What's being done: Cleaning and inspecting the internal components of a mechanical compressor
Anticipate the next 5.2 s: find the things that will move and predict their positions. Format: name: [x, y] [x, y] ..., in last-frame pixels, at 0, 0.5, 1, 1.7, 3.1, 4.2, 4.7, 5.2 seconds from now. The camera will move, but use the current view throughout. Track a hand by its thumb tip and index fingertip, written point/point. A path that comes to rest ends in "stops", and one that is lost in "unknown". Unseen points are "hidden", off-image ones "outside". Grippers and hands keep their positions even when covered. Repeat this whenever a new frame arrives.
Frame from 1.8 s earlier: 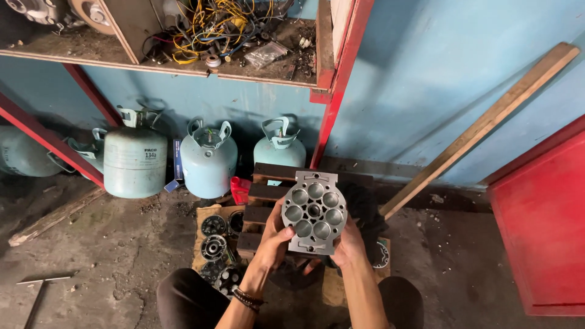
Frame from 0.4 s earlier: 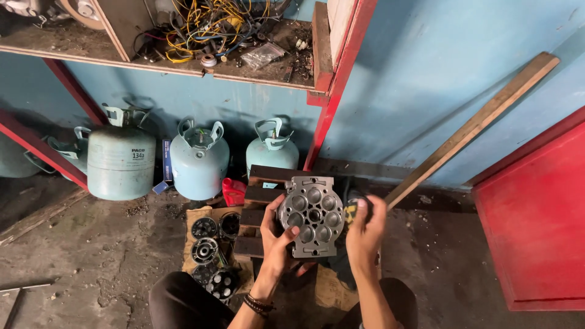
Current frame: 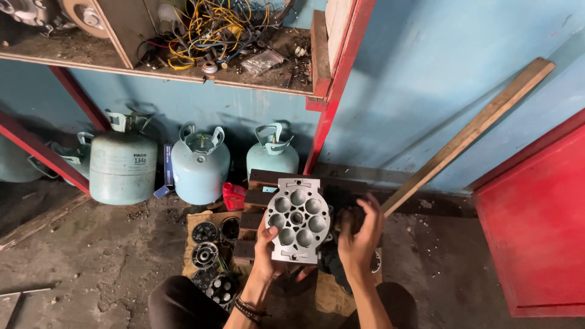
silver metal compressor housing: [297, 220] [294, 221] [300, 223] [309, 226] [303, 211] stops
left hand: [274, 232]/[280, 207] [255, 217]/[277, 208] [285, 227]/[318, 236] [284, 233]/[327, 246] [296, 218]/[287, 192] [291, 216]/[285, 192] [294, 215]/[287, 192] [290, 202]/[283, 202]
right hand: [347, 218]/[357, 201] [327, 240]/[323, 206] [335, 218]/[313, 193] [315, 211]/[316, 196] [312, 217]/[319, 196] [321, 220]/[314, 197] [322, 221]/[327, 195] [319, 203]/[321, 202]

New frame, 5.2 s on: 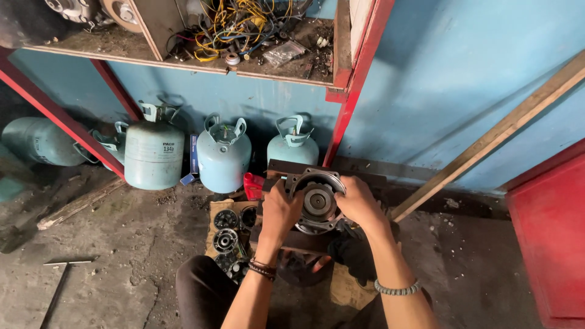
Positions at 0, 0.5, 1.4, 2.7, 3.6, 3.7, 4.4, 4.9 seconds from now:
dark cleaning rag: [352, 253] [352, 253] [352, 253] [352, 253] [352, 253] [352, 253] [352, 253] [364, 242]
small black and yellow tool: hidden hidden hidden [361, 217] [385, 216] [386, 225] [389, 232] [398, 228]
left hand: [304, 190]/[298, 190] [304, 191]/[297, 191] [301, 192]/[293, 189] [274, 199]/[275, 190] [287, 237]/[285, 237] [287, 239]/[287, 254] [341, 245]/[349, 218] [370, 288]/[357, 263]
right hand: [333, 194]/[335, 193] [336, 193]/[337, 193] [335, 188]/[336, 191] [361, 206]/[364, 192] [391, 218]/[384, 221] [393, 225]/[386, 225] [386, 232]/[384, 233] [402, 250]/[403, 223]

